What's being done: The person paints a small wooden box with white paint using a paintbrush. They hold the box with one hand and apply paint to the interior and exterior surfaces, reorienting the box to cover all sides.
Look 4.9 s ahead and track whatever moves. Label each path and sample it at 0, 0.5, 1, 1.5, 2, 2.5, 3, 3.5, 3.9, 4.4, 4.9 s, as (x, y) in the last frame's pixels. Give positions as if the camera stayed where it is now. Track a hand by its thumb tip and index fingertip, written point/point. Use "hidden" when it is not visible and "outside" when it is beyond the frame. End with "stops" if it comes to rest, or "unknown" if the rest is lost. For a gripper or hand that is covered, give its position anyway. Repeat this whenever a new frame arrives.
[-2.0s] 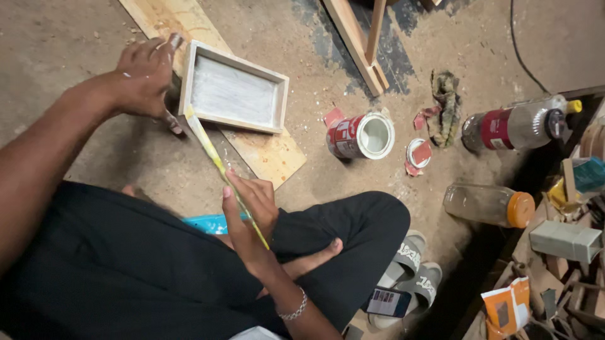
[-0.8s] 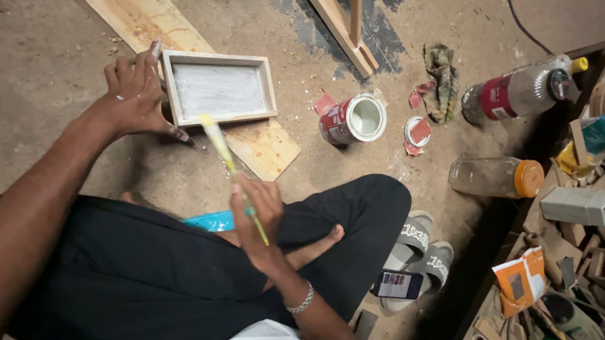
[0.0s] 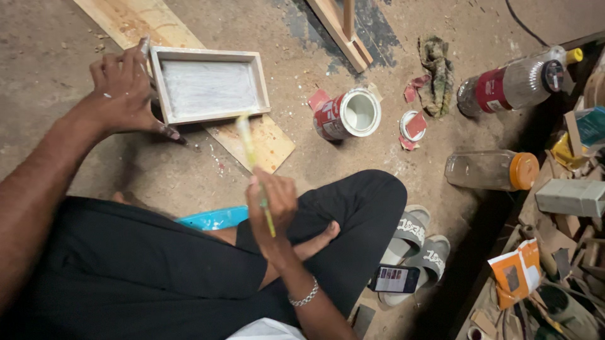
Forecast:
yellow paintbrush: (256, 175) (285, 164) (282, 164) (295, 160) (296, 161) (276, 156) (225, 171) (255, 167) (220, 162) (295, 115) (288, 118)
left hand: (178, 143)/(151, 57) (172, 142)/(148, 84) (172, 147)/(156, 95) (172, 145)/(141, 79) (172, 144)/(152, 88) (176, 142)/(144, 56) (176, 140)/(143, 52) (176, 142)/(146, 52) (180, 141)/(146, 45) (178, 144)/(142, 48) (178, 146)/(141, 49)
right hand: (255, 178)/(256, 166) (283, 167)/(287, 155) (281, 168)/(285, 156) (295, 162)/(298, 152) (293, 167)/(296, 153) (279, 163)/(280, 150) (230, 181)/(228, 164) (250, 173)/(252, 158) (224, 173)/(223, 154) (292, 124)/(294, 110) (288, 123)/(286, 113)

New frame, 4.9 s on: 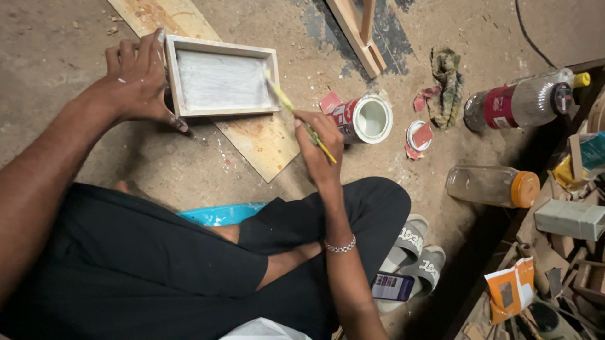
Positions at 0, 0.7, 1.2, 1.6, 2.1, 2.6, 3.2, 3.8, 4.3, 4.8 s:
small wooden box: (222, 77) (224, 77) (223, 78) (222, 78) (222, 78) (225, 84) stops
yellow paintbrush: (300, 118) (291, 108) (248, 111) (275, 106) (273, 108) (263, 114) (266, 112) (266, 111) (276, 109) (240, 109)
left hand: (183, 137)/(153, 35) (183, 136)/(154, 33) (181, 136)/(154, 42) (182, 134)/(154, 38) (181, 138)/(158, 52) (190, 139)/(157, 50) (191, 146)/(143, 51) (187, 145)/(143, 53) (187, 143)/(140, 50) (185, 141)/(135, 49)
right hand: (299, 123)/(297, 113) (290, 117)/(289, 104) (251, 122)/(249, 106) (272, 113)/(276, 100) (269, 112)/(271, 100) (261, 116)/(260, 104) (263, 118)/(265, 105) (262, 118)/(264, 102) (270, 115)/(274, 104) (245, 113)/(241, 103)

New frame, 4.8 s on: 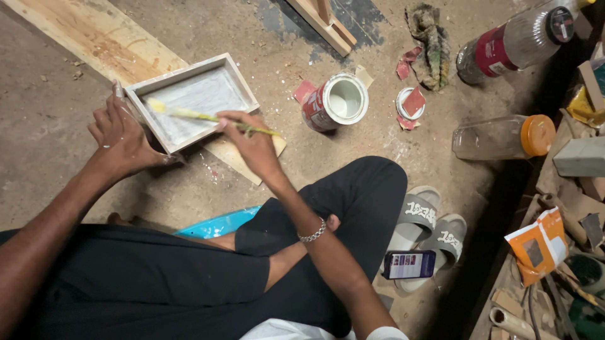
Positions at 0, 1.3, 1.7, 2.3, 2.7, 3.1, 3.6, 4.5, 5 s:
yellow paintbrush: (216, 119) (235, 117) (227, 132) (249, 129) (288, 97) (252, 121) (267, 116) (232, 135) (231, 122)
left hand: (178, 162)/(110, 85) (168, 168)/(117, 96) (133, 140)/(122, 129) (187, 158)/(182, 142) (193, 152)/(185, 144) (194, 145)/(183, 130) (196, 134)/(159, 104) (190, 147)/(162, 97) (190, 147)/(156, 100)
right hand: (220, 123)/(215, 114) (238, 119)/(234, 112) (231, 137)/(228, 131) (245, 131)/(244, 125) (284, 95)/(282, 95) (255, 118)/(249, 121) (264, 117)/(260, 118) (233, 138)/(225, 133) (235, 130)/(233, 118)

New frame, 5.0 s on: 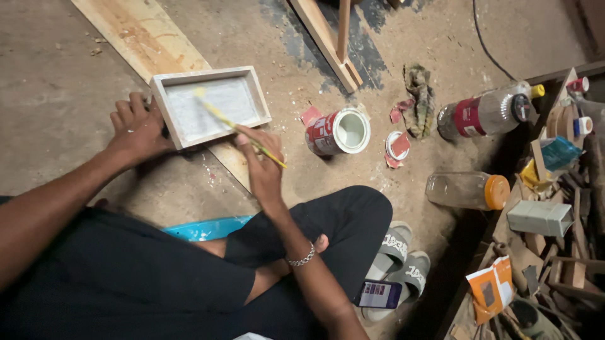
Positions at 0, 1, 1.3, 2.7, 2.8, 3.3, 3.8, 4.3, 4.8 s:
small wooden box: (210, 107) (207, 106) (210, 106) (215, 102) (221, 96) (215, 69) (213, 96) (213, 91) (203, 89)
yellow paintbrush: (240, 129) (253, 114) (238, 129) (294, 117) (338, 120) (414, 156) (397, 148) (373, 138) (381, 141)
left hand: (184, 146)/(159, 92) (172, 147)/(147, 98) (174, 146)/(152, 94) (178, 138)/(156, 83) (184, 132)/(164, 77) (146, 80)/(106, 41) (153, 80)/(154, 86) (158, 82)/(160, 91) (149, 79)/(158, 85)
right hand: (243, 138)/(242, 126) (253, 120)/(252, 111) (233, 135)/(233, 122) (307, 126)/(298, 114) (352, 133)/(343, 120) (430, 161)/(417, 150) (406, 142)/(397, 141) (374, 131)/(372, 132) (385, 133)/(382, 134)

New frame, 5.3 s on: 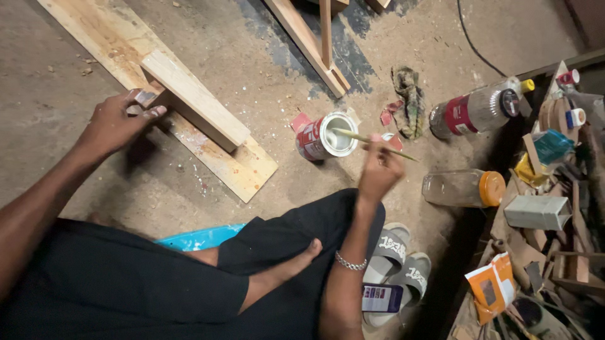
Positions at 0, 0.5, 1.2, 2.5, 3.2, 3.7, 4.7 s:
small wooden box: (195, 102) (201, 114) (217, 112) (220, 108) (222, 108) (216, 110) (214, 110)
yellow paintbrush: (374, 144) (383, 147) (404, 152) (244, 120) (248, 122) (239, 128) (239, 137)
left hand: (161, 111)/(149, 100) (157, 113)/(156, 93) (169, 111)/(163, 91) (172, 105)/(169, 92) stops
right hand: (376, 136)/(370, 137) (392, 141)/(384, 142) (415, 147)/(405, 146) (248, 129)/(244, 116) (248, 127)/(237, 111) (246, 132)/(237, 118) (244, 142)/(235, 130)

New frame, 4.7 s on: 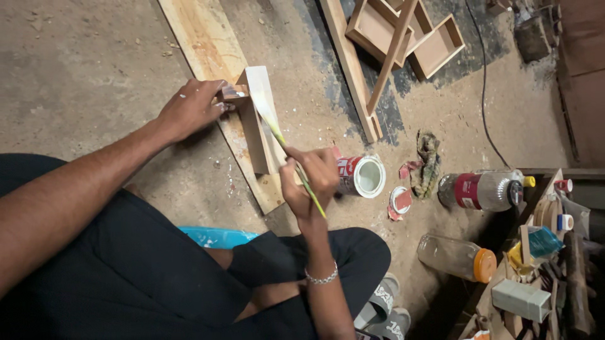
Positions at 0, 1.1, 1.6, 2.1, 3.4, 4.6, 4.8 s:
yellow paintbrush: (289, 154) (285, 144) (284, 141) (295, 133) (298, 191) (304, 187) (290, 130)
right hand: (292, 160)/(289, 147) (285, 147)/(283, 131) (283, 143)/(282, 127) (294, 143)/(295, 124) (296, 197)/(294, 182) (300, 183)/(299, 169) (288, 140)/(289, 123)

